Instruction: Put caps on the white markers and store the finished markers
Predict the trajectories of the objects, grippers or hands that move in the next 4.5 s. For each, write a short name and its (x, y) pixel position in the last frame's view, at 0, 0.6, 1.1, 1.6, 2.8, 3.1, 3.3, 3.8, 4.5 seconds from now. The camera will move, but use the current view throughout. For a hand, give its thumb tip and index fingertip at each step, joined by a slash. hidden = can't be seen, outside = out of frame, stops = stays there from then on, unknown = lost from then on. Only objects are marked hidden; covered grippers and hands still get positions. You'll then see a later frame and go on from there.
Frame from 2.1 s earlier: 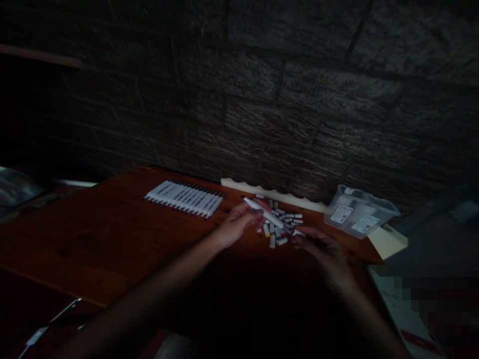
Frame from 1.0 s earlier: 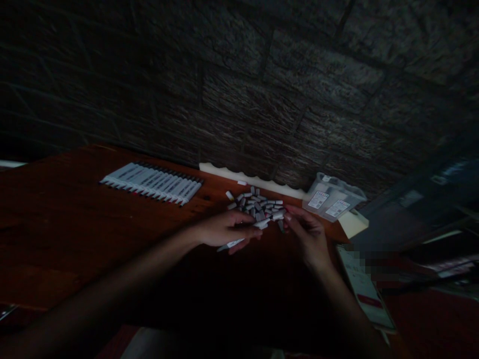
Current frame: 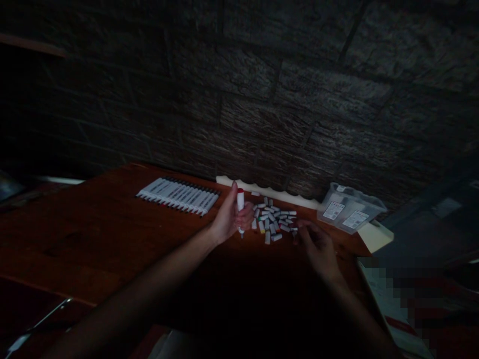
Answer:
white marker with red ends: (241, 213) (233, 211) (241, 209) (244, 210) (235, 202) (229, 193) (228, 188) (240, 190) (258, 207)
red-tipped marker cap: (240, 196) (231, 197) (247, 189) (251, 190) (234, 184) (219, 176) (215, 176) (224, 184) (242, 205)
left hand: (238, 183)/(239, 215) (233, 185)/(229, 211) (246, 186)/(256, 192) (255, 196)/(255, 198) (232, 181)/(241, 190) (232, 181)/(230, 181) (229, 179)/(227, 180) (239, 189)/(235, 185) (256, 211)/(252, 204)
right hand: (299, 223)/(293, 225) (294, 227)/(288, 231) (296, 226)/(289, 228) (296, 226)/(290, 229) (294, 227)/(289, 226) (271, 215)/(267, 214) (258, 208)/(259, 209) (277, 208)/(274, 204) (290, 213)/(287, 209)

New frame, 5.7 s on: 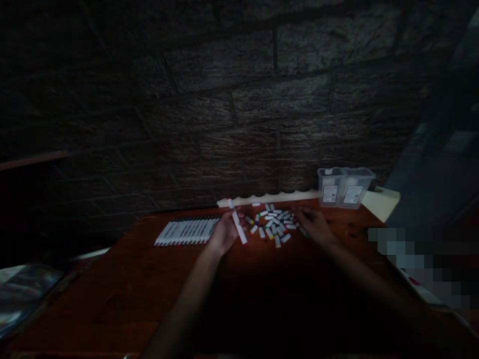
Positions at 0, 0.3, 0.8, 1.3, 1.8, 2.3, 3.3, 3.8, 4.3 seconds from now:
white marker with red ends: (237, 222) (266, 226) (269, 225) (266, 225) (264, 224) (262, 218) (241, 216) (256, 230) (259, 227)
red-tipped marker cap: (243, 238) hidden hidden hidden (249, 216) (246, 215) (241, 233) hidden hidden
pink-tipped marker cap: (231, 204) (276, 218) (282, 216) (275, 225) (278, 224) (281, 224) hidden hidden hidden
red-tipped marker cap: hidden hidden hidden hidden hidden hidden hidden (297, 212) (282, 217)
left hand: (234, 209)/(241, 211) (267, 234)/(269, 230) (265, 236)/(268, 235) (256, 228)/(264, 219) (256, 221)/(254, 209) (251, 216)/(249, 211) (246, 215)/(253, 210) (262, 230)/(265, 225) (261, 231)/(265, 223)
right hand: (292, 209)/(289, 216) (284, 219)/(279, 218) (285, 223)/(281, 215) (280, 224)/(279, 228) (277, 236)/(271, 232) (282, 230)/(278, 221) (298, 213)/(291, 207) (295, 213)/(294, 212) (286, 221)/(281, 216)

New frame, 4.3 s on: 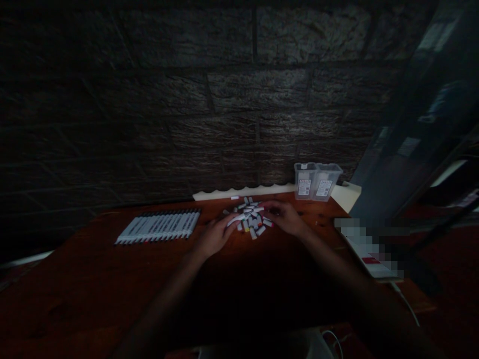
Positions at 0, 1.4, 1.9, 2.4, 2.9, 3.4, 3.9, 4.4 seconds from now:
white marker with red ends: (235, 219) (208, 220) (241, 227) (272, 201) (299, 178) stops
red-tipped marker cap: (259, 209) (202, 203) (250, 225) (276, 195) (299, 167) stops
white marker with green ends: (194, 223) (194, 223) (194, 223) hidden hidden hidden hidden (214, 214)
left hand: (237, 223)/(242, 215) (198, 199)/(215, 214) (245, 231)/(250, 223) (228, 214)/(229, 213) (219, 214)/(221, 214) (205, 217)/(200, 220) (202, 220)/(196, 218) (214, 220)/(213, 216)
right hand: (262, 213)/(258, 208) (261, 212)/(261, 218) (252, 224)/(248, 220) unknown

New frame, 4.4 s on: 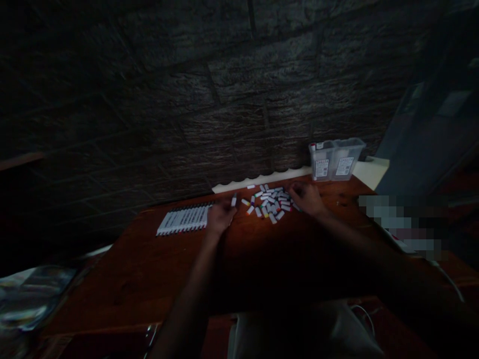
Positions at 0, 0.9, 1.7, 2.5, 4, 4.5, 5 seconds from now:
white marker with green ends: (234, 202) (235, 203) (242, 209) (256, 211) (239, 220) (240, 219) (241, 214)
left hand: (234, 208)/(233, 205) (236, 203)/(235, 191) (243, 203)/(243, 196) (256, 210)/(260, 203) (236, 225)/(242, 217) (237, 223)/(240, 218) (236, 212)/(240, 210)
right hand: (288, 187)/(288, 195) (286, 191)/(285, 195) (279, 198)/(278, 200) (272, 203)/(270, 200) (260, 238)/(253, 232) (259, 237)/(249, 233) (260, 228)/(252, 224)

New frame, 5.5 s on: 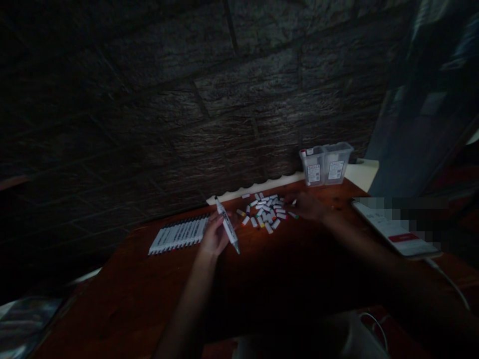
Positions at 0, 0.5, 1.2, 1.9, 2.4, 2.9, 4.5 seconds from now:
white marker with green ends: (228, 226) (228, 223) (236, 225) (242, 227) (240, 224) (245, 218) hidden
green-tipped marker cap: hidden hidden hidden (286, 243) (267, 228) (262, 212) hidden
left hand: (223, 215)/(228, 216) (223, 214)/(229, 214) (232, 214)/(237, 215) (240, 219)/(243, 217) (236, 215)/(241, 216) (249, 215)/(250, 215) unknown
right hand: (284, 206)/(285, 207) (282, 205)/(282, 206) (271, 209)/(266, 208) (274, 221)/(267, 215) (269, 231)/(266, 228) (270, 216)/(264, 208) (271, 205)/(266, 206)

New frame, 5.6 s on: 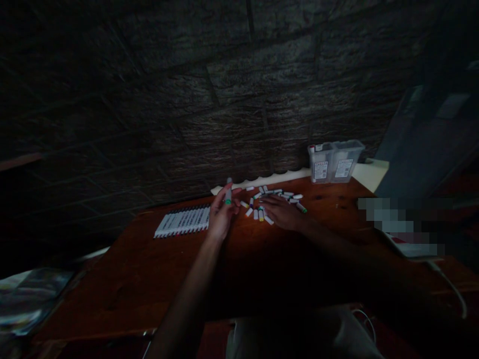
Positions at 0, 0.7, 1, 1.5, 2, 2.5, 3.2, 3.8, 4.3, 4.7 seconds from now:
white marker with green ends: (228, 192) (251, 198) (250, 201) (257, 204) (242, 211) (232, 210) (262, 210) (264, 202) (269, 195) (266, 201)
green-tipped marker cap: (228, 200) hidden hidden hidden hidden (239, 228) hidden hidden (257, 201) (255, 206)
green-tipped marker cap: hidden hidden (273, 192) (273, 187) (243, 199) (225, 194) (269, 204) (272, 195) (282, 191) (277, 197)
left hand: (236, 201)/(234, 184) (258, 211)/(247, 189) (255, 209)/(259, 203) (257, 209)/(262, 210) (239, 201)/(248, 213) (220, 192)/(235, 205) (265, 217)/(267, 223) (257, 208)/(257, 201) (250, 202)/(248, 192) (256, 213)/(255, 202)
right hand: (269, 210)/(258, 205) (270, 209)/(264, 206) (274, 198)/(270, 192) (277, 192)/(277, 185) (278, 197)/(271, 180) (274, 203)/(267, 200) (270, 211)/(263, 201) (277, 196)/(273, 191) (285, 187)/(288, 191) (279, 194)/(282, 196)

